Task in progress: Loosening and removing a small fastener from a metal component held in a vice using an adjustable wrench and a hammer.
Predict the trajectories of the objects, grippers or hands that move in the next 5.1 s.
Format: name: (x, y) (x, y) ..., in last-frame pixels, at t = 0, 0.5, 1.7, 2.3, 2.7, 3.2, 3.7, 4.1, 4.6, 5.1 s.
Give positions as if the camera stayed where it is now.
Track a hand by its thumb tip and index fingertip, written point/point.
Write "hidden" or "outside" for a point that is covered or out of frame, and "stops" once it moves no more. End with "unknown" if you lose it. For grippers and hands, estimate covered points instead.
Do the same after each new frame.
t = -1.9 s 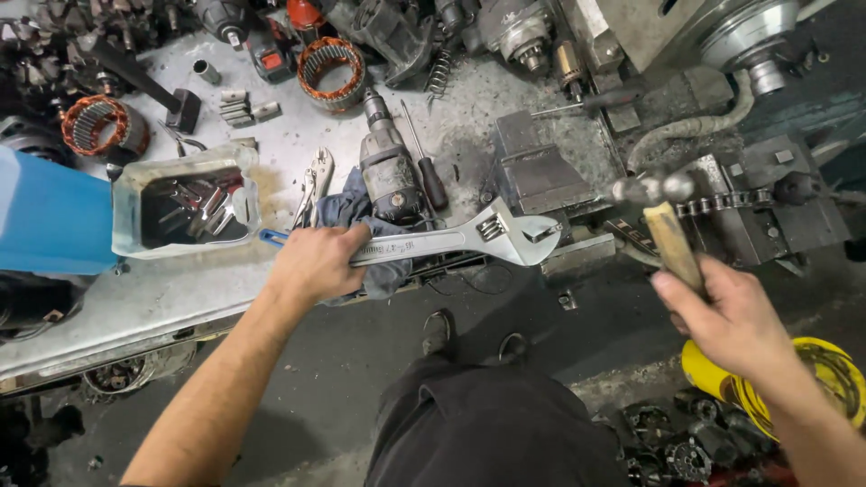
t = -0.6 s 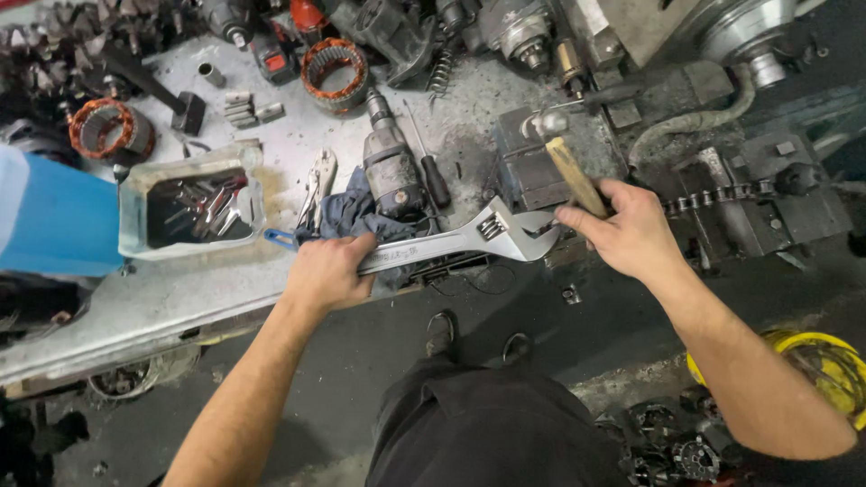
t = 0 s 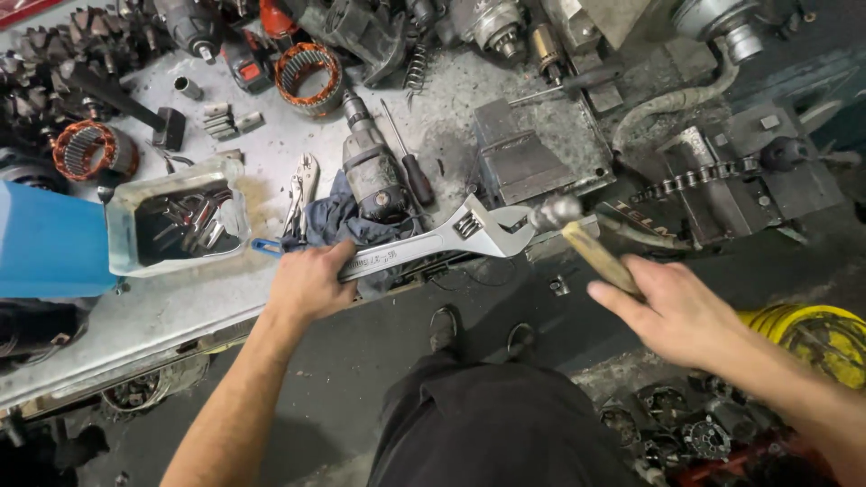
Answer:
ball-peen hammer with wooden handle: (595, 254) (614, 236) (690, 226) (635, 263) (628, 141) (583, 142) (588, 147) stops
left hand: (348, 278)/(342, 259) (349, 279)/(343, 265) (355, 286)/(348, 264) (358, 288)/(351, 267) (356, 295)/(347, 274) (341, 289)/(335, 268) (345, 274)/(344, 256) stops
right hand: (600, 289)/(630, 297) (605, 287)/(641, 285) (632, 276)/(662, 301) (626, 292)/(631, 314) (618, 174)/(653, 177) (591, 167)/(614, 143) (493, 241)/(469, 248) (459, 223)/(467, 219) (459, 223)/(474, 218) (468, 213)/(481, 208)

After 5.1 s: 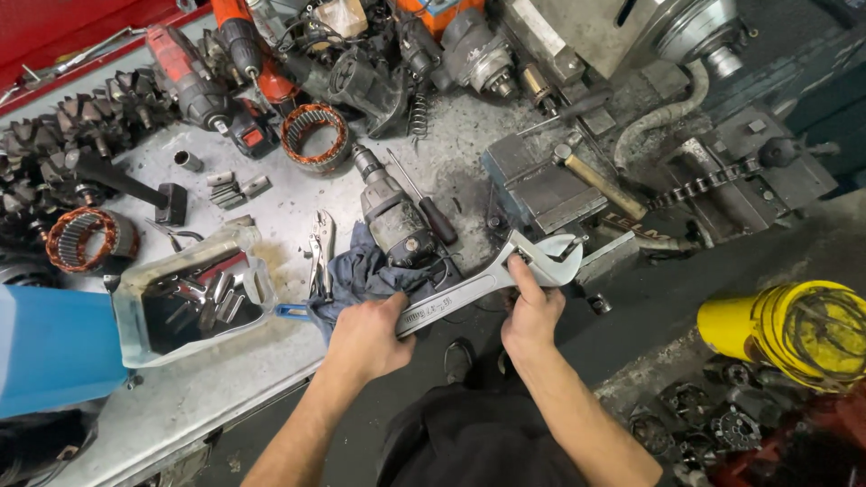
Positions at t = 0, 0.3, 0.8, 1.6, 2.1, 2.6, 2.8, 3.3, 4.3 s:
large silver adjustable wrench: (471, 289) (467, 289) (499, 233) (479, 271) (489, 321) (491, 321) (490, 324) (499, 327) (443, 416)
left hand: (411, 338)/(395, 317) (467, 319)/(442, 292) (471, 244)/(464, 241) (439, 301)/(434, 272) (525, 303)/(524, 298) (540, 270)/(531, 281) (539, 267)/(533, 280) (527, 307)/(526, 296) (480, 401)/(476, 389)
right hand: (517, 260)/(524, 252) (524, 260)/(523, 257) (540, 257)/(531, 250) (570, 288)/(591, 218) (566, 304)/(616, 216) (595, 284)/(617, 256) (584, 290)/(599, 275) (545, 311)/(537, 309) (559, 250)/(561, 236)

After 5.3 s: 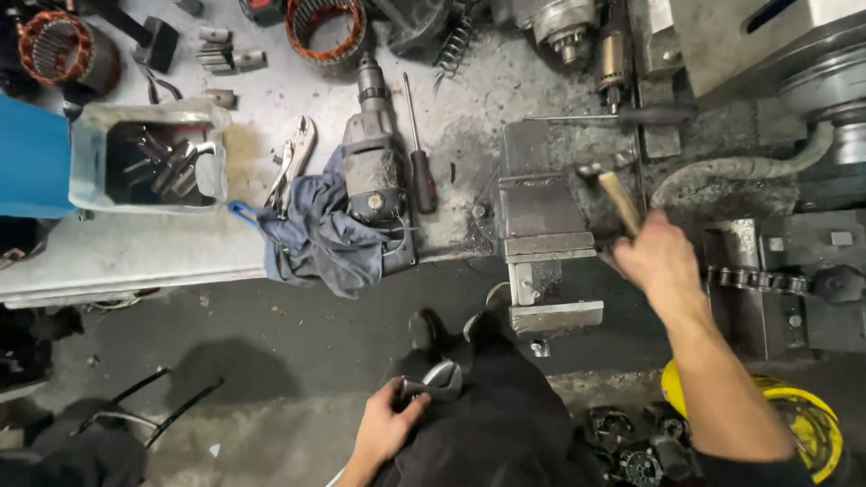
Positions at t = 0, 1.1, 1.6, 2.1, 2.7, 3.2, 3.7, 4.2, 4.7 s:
large silver adjustable wrench: (395, 417) (384, 428) (390, 431) (386, 431) (388, 437) (393, 431) (389, 433) (385, 435) (403, 431)
ball-peen hammer with wooden handle: (622, 203) (604, 290) (587, 279) (712, 308) (810, 414) (779, 372) (663, 335) (663, 337) (685, 221)
left hand: (423, 396)/(413, 392) (425, 402)/(412, 387) (437, 402)/(423, 388) (434, 403)/(420, 388) (435, 408)/(420, 391) (437, 409)/(422, 393) (430, 411)/(417, 396) (427, 410)/(413, 390) (438, 405)/(424, 397)
right hand: (626, 242)/(653, 231) (566, 293)/(603, 291) (553, 292)/(596, 285) (690, 348)/(706, 346) (704, 428)/(724, 382) (708, 393)/(721, 378) (682, 373)/(702, 385) (665, 365)/(690, 377) (673, 263)/(697, 264)

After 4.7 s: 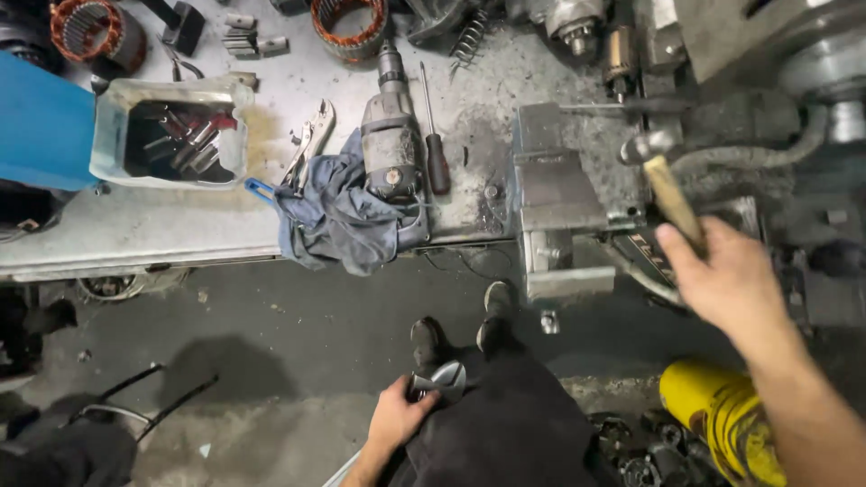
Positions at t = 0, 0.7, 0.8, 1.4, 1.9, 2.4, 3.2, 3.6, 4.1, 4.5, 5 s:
large silver adjustable wrench: (399, 422) (420, 423) (410, 409) (543, 398) (547, 444) (573, 395) (591, 383) (588, 385) (589, 366) (586, 364) (596, 367)
ball-peen hammer with wooden handle: (673, 200) (597, 175) (612, 181) stops
left hand: (436, 395)/(421, 390) (447, 400)/(431, 407) (437, 390)/(421, 394) (542, 397)/(513, 363) (518, 325)/(563, 327) (527, 267)/(570, 277) (578, 295)/(624, 257) (575, 294)/(617, 256) (583, 298)/(614, 247) (571, 290)/(593, 258) (576, 303)/(600, 259)
right hand: (663, 238)/(685, 244) (608, 206)/(626, 183) (620, 210)/(642, 185) (563, 362)/(541, 346) (545, 390)/(539, 398) (563, 345)/(553, 337) (565, 327)/(568, 345) (561, 324)/(566, 347) (581, 326)/(572, 331) (580, 317)/(570, 326) (589, 321)/(580, 324)

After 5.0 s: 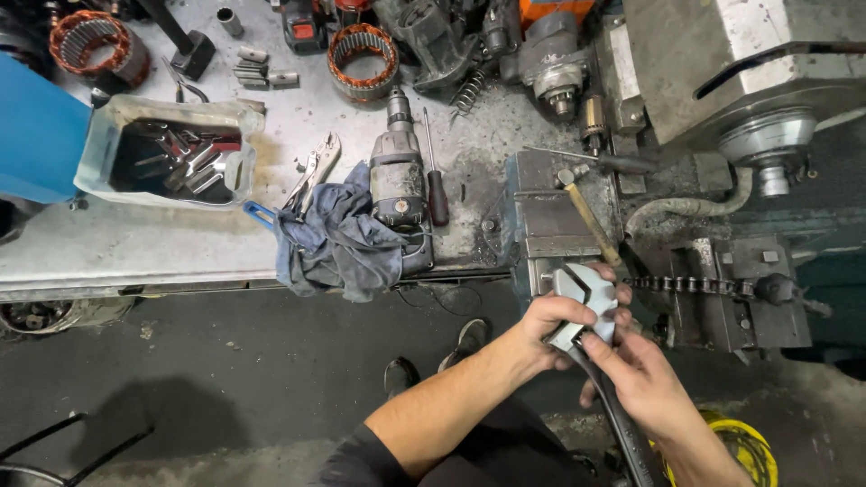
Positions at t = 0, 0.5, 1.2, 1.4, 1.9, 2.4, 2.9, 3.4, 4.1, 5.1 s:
large silver adjustable wrench: (602, 381) (603, 381) (611, 379) (614, 379) (610, 380) (609, 381) (605, 380) (597, 387) (600, 388) (578, 396)
left hand: (587, 321)/(604, 282) (586, 318)/(604, 285) (585, 323)/(600, 287) (583, 321)/(599, 284) (581, 315)/(597, 282) (577, 313)/(597, 280) (577, 314)/(596, 277) (573, 309)/(596, 275) (574, 299)/(598, 271) (557, 296)/(585, 270)
right hand: (590, 340)/(579, 345) (586, 341)/(571, 344) (587, 342)/(581, 350) (600, 339)/(589, 345) (588, 331)/(578, 340) (591, 337)/(582, 346) (587, 339)/(575, 352) (584, 327)/(565, 334) (587, 327)/(566, 331) unknown

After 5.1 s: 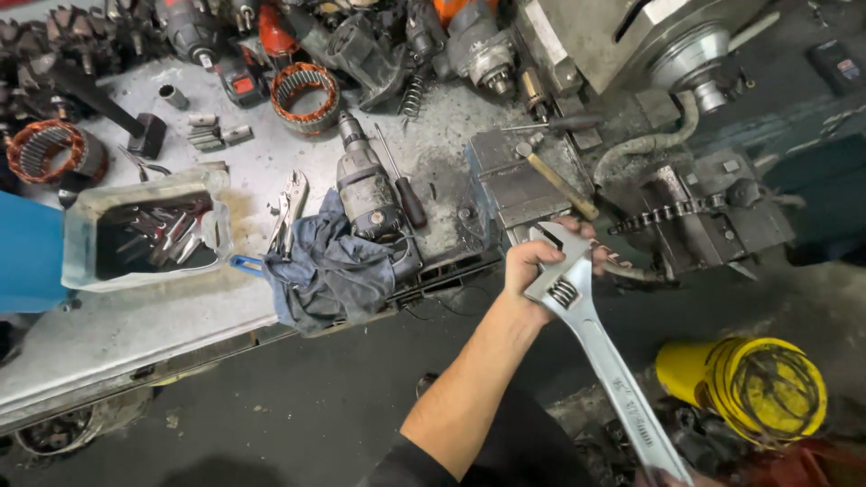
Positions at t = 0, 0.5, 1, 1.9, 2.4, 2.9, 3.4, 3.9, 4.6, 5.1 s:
large silver adjustable wrench: (598, 346) (549, 349) (490, 348) (427, 244) (459, 154) (506, 138) (612, 133) (654, 178) hidden hidden
left hand: (552, 259)/(571, 227) (577, 419)/(594, 436) (475, 434)/(465, 409) (354, 250)/(359, 231) (411, 109)/(419, 101) (503, 112)/(483, 124) (638, 147)/(597, 115) (595, 260)/(580, 210) (551, 271)/(544, 252) (541, 267)/(541, 251)

